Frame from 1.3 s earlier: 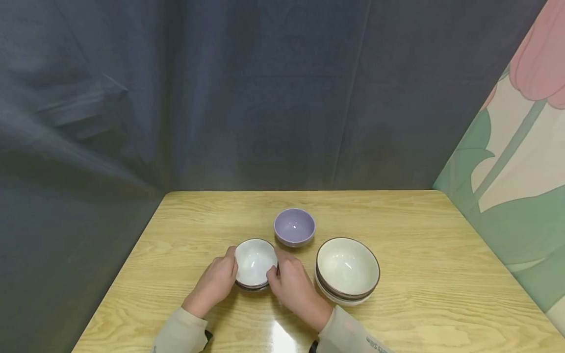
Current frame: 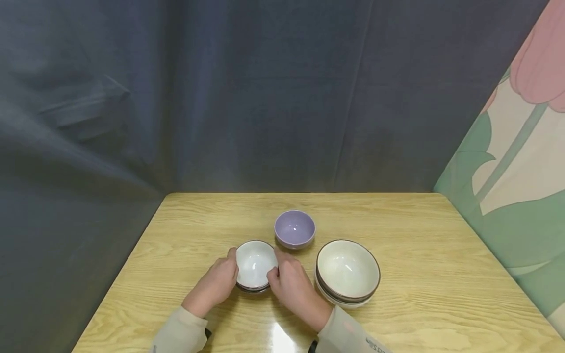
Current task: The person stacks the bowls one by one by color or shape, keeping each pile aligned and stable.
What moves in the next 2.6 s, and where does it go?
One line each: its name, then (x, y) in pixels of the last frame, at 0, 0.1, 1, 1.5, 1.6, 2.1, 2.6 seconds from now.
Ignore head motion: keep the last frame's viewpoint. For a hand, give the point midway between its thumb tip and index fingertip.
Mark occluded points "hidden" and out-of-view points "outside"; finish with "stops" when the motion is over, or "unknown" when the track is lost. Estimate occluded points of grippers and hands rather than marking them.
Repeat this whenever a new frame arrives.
left hand: (243, 258) (243, 258) (242, 258) (243, 258) (243, 258) (242, 245) (254, 207)

